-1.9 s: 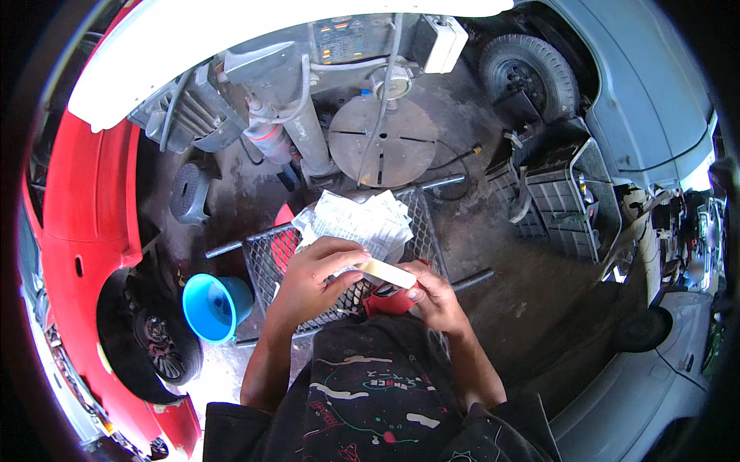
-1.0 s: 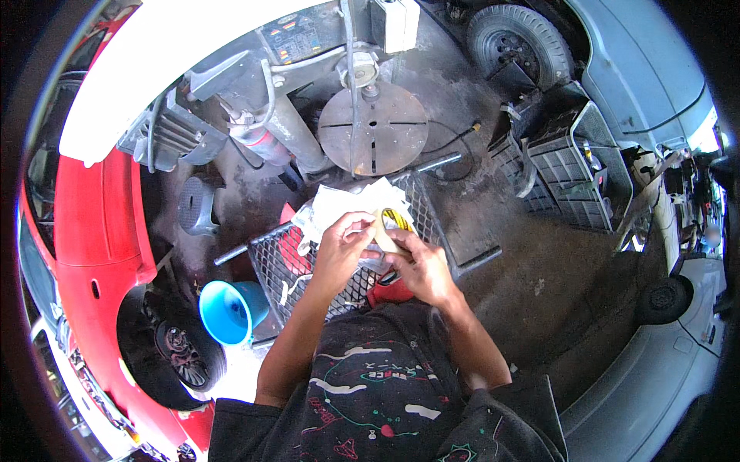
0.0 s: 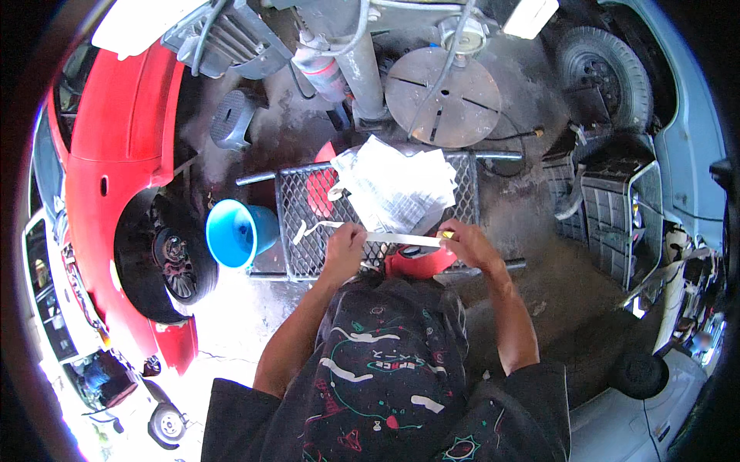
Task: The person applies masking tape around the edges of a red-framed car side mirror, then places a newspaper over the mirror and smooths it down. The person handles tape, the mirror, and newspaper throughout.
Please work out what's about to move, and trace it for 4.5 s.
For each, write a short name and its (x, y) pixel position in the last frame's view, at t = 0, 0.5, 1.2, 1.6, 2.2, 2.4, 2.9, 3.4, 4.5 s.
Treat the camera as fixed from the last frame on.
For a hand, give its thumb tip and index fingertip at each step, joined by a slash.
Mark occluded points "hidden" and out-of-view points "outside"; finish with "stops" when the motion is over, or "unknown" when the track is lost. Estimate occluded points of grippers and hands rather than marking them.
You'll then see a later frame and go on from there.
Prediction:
masking tape roll: (446, 236) (496, 208) (428, 198) stops
strip of masking tape: (402, 239) (286, 193) (335, 225) (345, 229) (454, 238) (475, 240) (473, 238) (464, 228) (424, 276)
left hand: (362, 234)/(361, 234) (272, 226)/(267, 219) (310, 244)/(312, 248) (338, 234)/(334, 228) (437, 287)/(436, 263) (435, 286)/(430, 278) (433, 283)/(408, 291) (442, 295)/(416, 296) (415, 278)/(416, 272)
right hand: (443, 242)/(443, 230) (499, 190)/(498, 187) (377, 213)/(375, 197) (351, 230)/(355, 228) (466, 229)/(476, 221) (461, 244)/(475, 234) (467, 249)/(475, 240) (466, 238)/(468, 227) (430, 284)/(429, 277)

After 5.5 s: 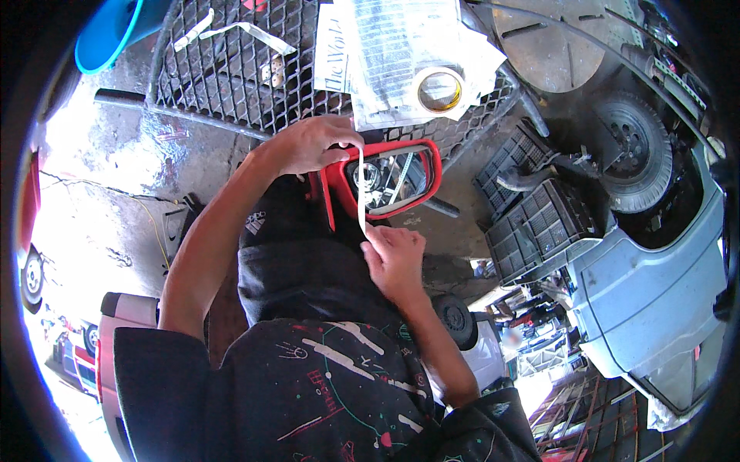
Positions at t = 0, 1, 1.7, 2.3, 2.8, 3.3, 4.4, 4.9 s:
red car side mirror: (386, 180) (386, 180) (398, 181) (401, 175) stops
strip of masking tape: (362, 192) (334, 192) (336, 197) (337, 195) (341, 194) (341, 191) (349, 194) (353, 201)
left hand: (347, 158)/(357, 151) (340, 160)/(345, 143) (337, 162)/(339, 161) (338, 161)/(338, 158) (338, 165)/(339, 158) (341, 167)/(341, 156) (351, 166)/(352, 161) (354, 181)/(365, 162)
right hand: (366, 247)/(367, 224) (336, 244)/(341, 219) (330, 241)/(341, 222) (337, 234)/(345, 214) (346, 224)/(354, 215) (353, 223)/(357, 215) (358, 225)/(360, 214) (360, 223)/(362, 216)

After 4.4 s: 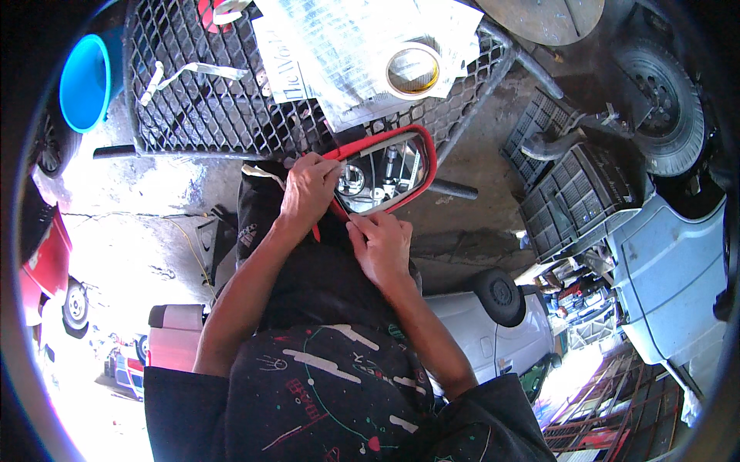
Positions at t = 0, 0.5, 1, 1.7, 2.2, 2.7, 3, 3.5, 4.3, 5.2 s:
left hand: (337, 170)/(338, 164) (343, 184)/(351, 162) (324, 180)/(334, 173) (336, 175)/(331, 174) (333, 175)/(329, 173) (331, 171)/(330, 166) (335, 173)/(333, 167) (336, 178)/(337, 166) (312, 173)/(321, 163) (334, 177)/(330, 172)

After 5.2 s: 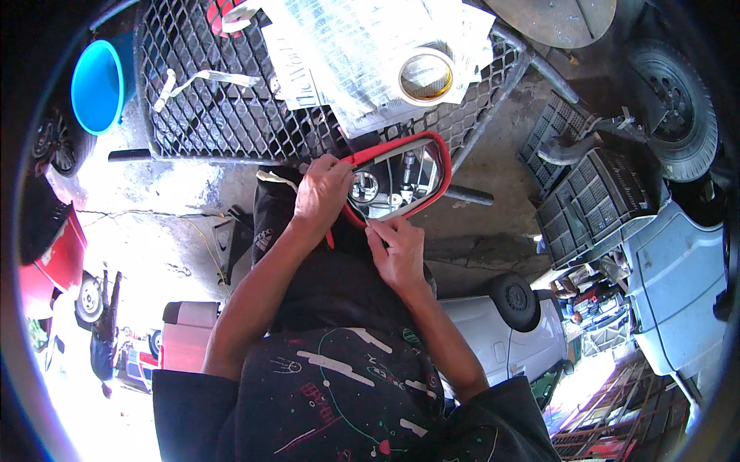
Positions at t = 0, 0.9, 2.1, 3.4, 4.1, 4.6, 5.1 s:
strip of masking tape: (353, 204) (349, 195) (354, 197) (355, 199) (351, 193) stops
left hand: (349, 179)/(345, 174) (350, 162)/(348, 165) (356, 162)/(352, 163) (360, 163)/(357, 162) (360, 167)/(356, 169) stops
right hand: (368, 234)/(368, 225) (363, 228)/(363, 216) (381, 218)/(380, 213) (379, 216)/(383, 205) (376, 213)/(392, 203) (373, 216)/(389, 206) (361, 208)/(368, 204)

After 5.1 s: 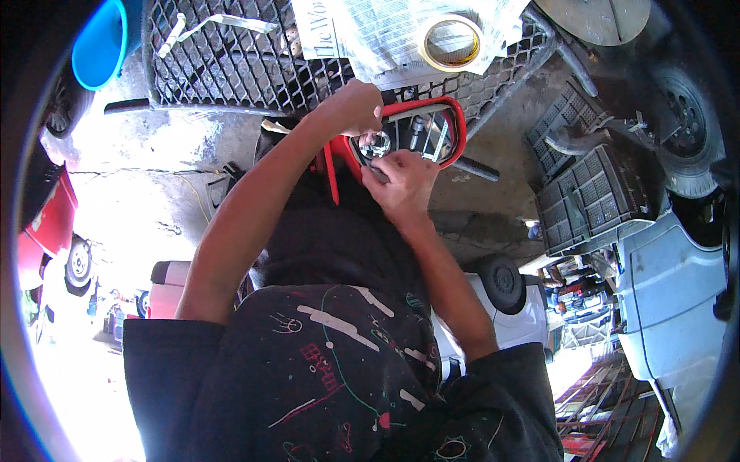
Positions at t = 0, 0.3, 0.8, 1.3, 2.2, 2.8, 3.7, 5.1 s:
left hand: (372, 130)/(367, 133) (371, 133)/(367, 135) (375, 129)/(370, 126) (377, 133)/(372, 127) (368, 116)/(373, 97) (371, 119)/(373, 103) (376, 118)/(371, 90) (335, 156)/(354, 130)
right hand: (368, 171)/(376, 168) (368, 166)/(373, 166) (376, 166)/(392, 163) (376, 169)/(394, 169) (411, 118)/(417, 111) (435, 125)/(440, 118) (391, 126)/(379, 119) (396, 130)/(383, 125)

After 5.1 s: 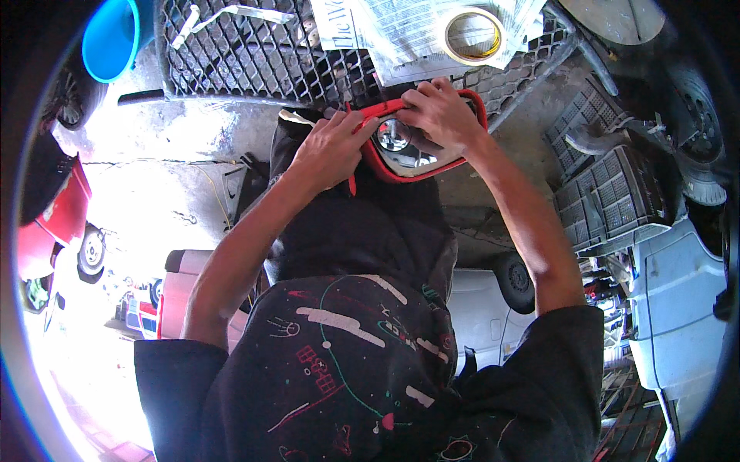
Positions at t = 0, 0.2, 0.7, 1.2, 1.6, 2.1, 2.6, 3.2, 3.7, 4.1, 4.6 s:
left hand: (353, 148)/(373, 122) (352, 146)/(377, 119) (353, 147)/(384, 115) (365, 142)/(404, 110) (335, 124)/(339, 115) (364, 141)/(373, 133) (375, 145)/(371, 135) (372, 146)/(377, 137) (375, 145)/(379, 135) (352, 122)/(352, 116) (393, 190)/(374, 149)
right hand: (416, 123)/(402, 118) (420, 125)/(406, 120) (417, 119)/(404, 115) (428, 102)/(421, 97) (392, 112)/(410, 104) (397, 113)/(408, 106) (398, 114)/(407, 104) (387, 173)/(381, 161) (390, 181)/(385, 163) (394, 166)/(389, 153) (392, 132)/(374, 129)

